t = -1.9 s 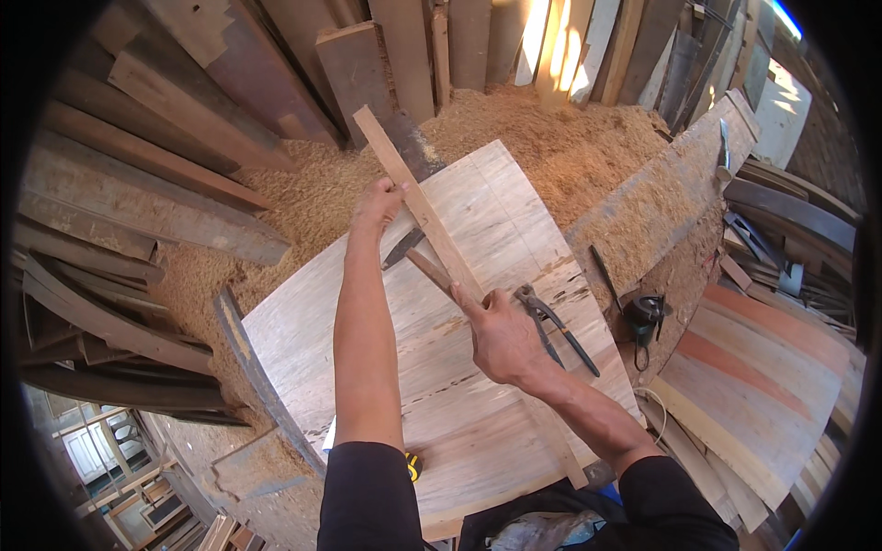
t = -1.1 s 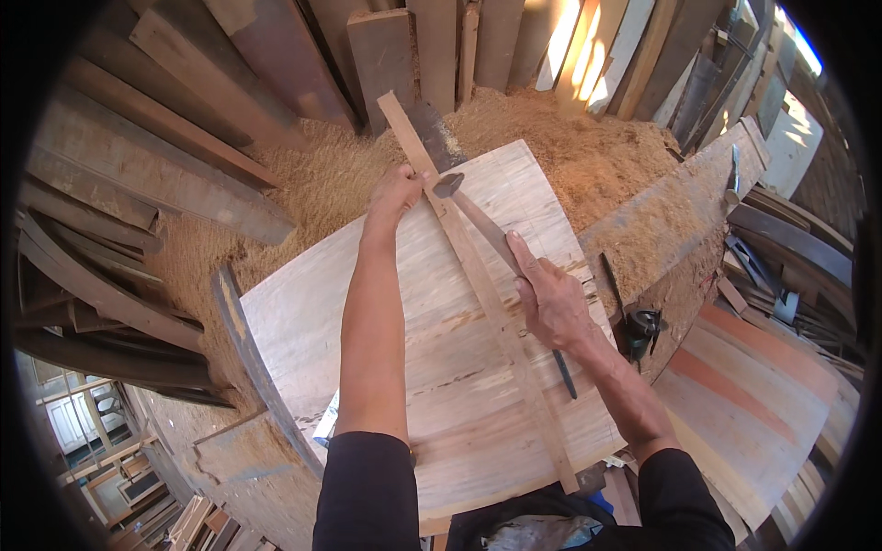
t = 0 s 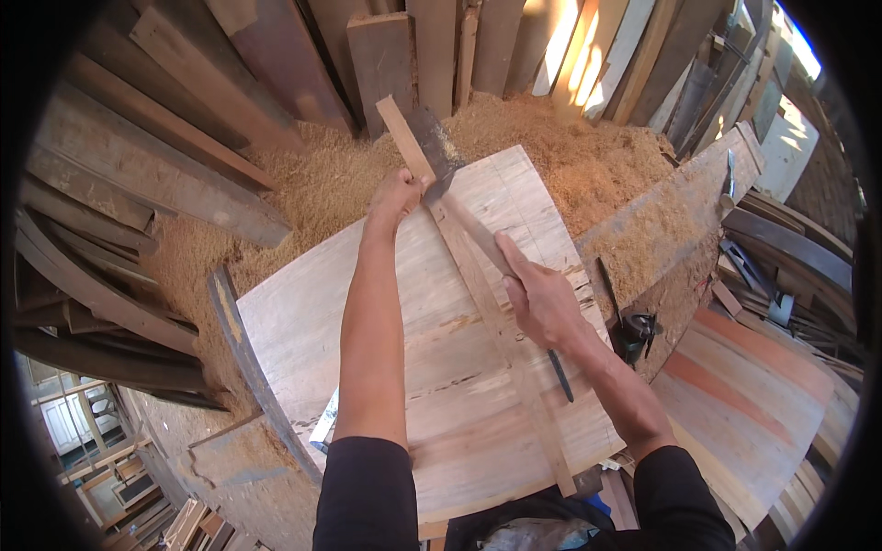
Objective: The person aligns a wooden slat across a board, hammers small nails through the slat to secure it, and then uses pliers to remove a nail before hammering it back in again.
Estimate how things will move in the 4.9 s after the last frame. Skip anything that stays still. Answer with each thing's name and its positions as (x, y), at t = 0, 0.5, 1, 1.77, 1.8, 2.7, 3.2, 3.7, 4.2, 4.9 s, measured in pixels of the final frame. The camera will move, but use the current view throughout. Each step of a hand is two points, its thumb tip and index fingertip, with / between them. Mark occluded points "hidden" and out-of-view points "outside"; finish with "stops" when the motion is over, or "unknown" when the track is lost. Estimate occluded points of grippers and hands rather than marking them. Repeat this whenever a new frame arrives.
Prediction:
wooden-handled hammer: (471, 226) (488, 234) (558, 249) (568, 295) (565, 303) (671, 226) (669, 254) (553, 355) (546, 363) (541, 340)
black pliers: (560, 375) (560, 375) (560, 375) (558, 350) (557, 349) (680, 222) (676, 242) (671, 252) stops
long wooden slat: (478, 287) (484, 287) (493, 300) (495, 329) (496, 328) (510, 344) (511, 351) (510, 345) stops
left hand: (427, 177)/(413, 188) (430, 178)/(414, 187) (466, 252)/(419, 228) (471, 255)/(446, 227) (471, 254)/(445, 227) (504, 350)/(468, 328) (505, 347)/(469, 324) (518, 344)/(479, 321) stops
right hand: (510, 282)/(505, 230) (524, 285)/(520, 239) (567, 310)/(567, 269) (561, 345)/(579, 327) (561, 353)/(581, 336) (660, 255)/(672, 253) (661, 282)/(675, 267) (569, 370)/(576, 336) (561, 375)/(566, 345) (560, 362)/(563, 329)

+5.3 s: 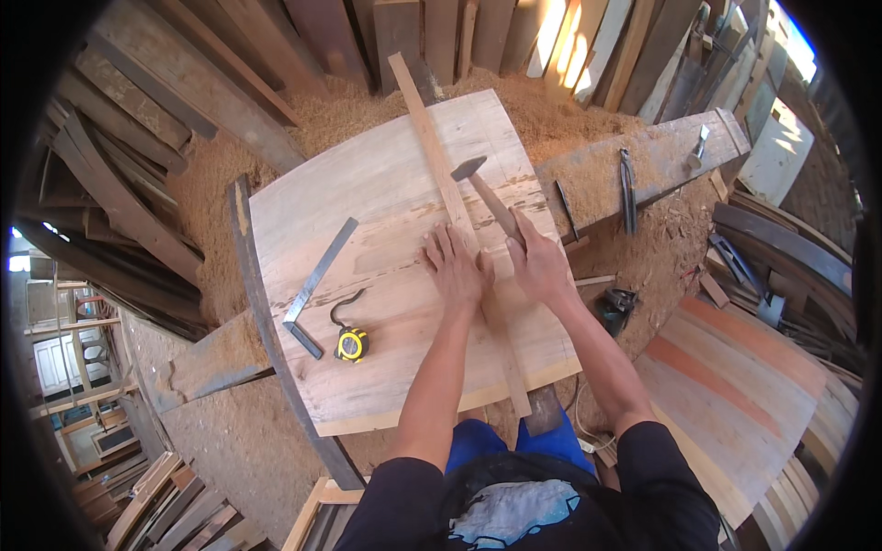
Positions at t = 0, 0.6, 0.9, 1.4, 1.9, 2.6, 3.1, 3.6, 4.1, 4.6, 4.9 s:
wooden-handled hammer: (489, 198) (457, 130) (539, 233) (532, 395) (626, 276) (665, 171) (664, 183) stops
long wooden slat: (462, 226) (472, 218) (473, 244) (464, 237) (458, 239) (446, 230) (448, 227) (455, 232) (472, 236) stops
yellow tape measure: (351, 346) (351, 346) (351, 346) (351, 346) (351, 346) (351, 346) (351, 346) (351, 346) (352, 339) (327, 337) (318, 342)
left hand: (482, 255)/(448, 227) (492, 255)/(457, 227) (485, 252)/(449, 226) (481, 249)/(447, 221) (478, 250)/(441, 223) (477, 271)/(452, 240) (477, 268)/(455, 235) (477, 251)/(452, 222) (389, 343)/(355, 320) (350, 334)/(319, 306) (325, 372)/(298, 366)
right hand: (509, 242)/(515, 207) (479, 162)/(479, 133) (542, 278)/(549, 253) (543, 413)/(553, 404) (626, 317)/(633, 299) (659, 200)/(667, 189) (552, 289)/(551, 277) (553, 274)/(558, 268) (580, 316)/(597, 292) (580, 363)/(588, 355) (585, 379)/(592, 377)

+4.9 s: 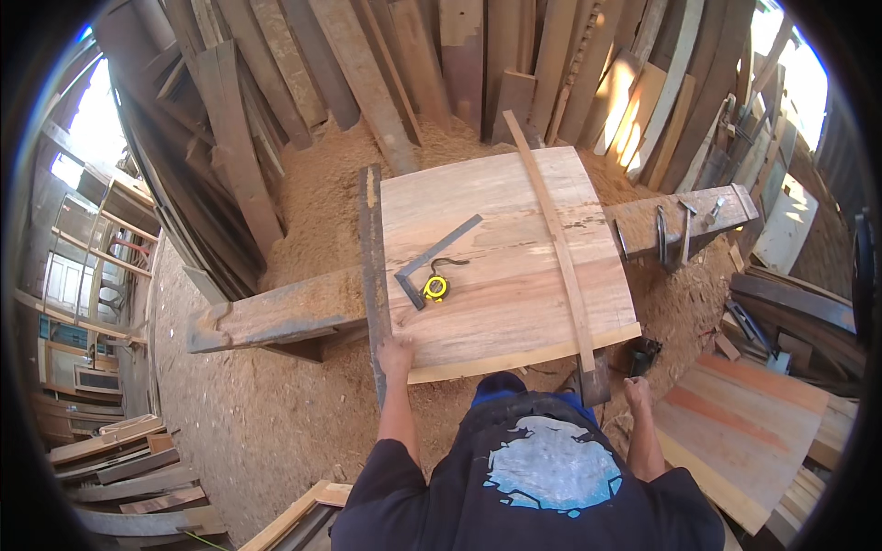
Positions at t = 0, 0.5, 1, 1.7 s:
left hand: (410, 340)/(384, 332) (418, 353)/(398, 352) (421, 317)/(397, 318) (413, 315)/(391, 316)
right hand: (627, 379)/(631, 382) (638, 333)/(652, 330) (623, 303)/(634, 313) (626, 299)/(637, 310)

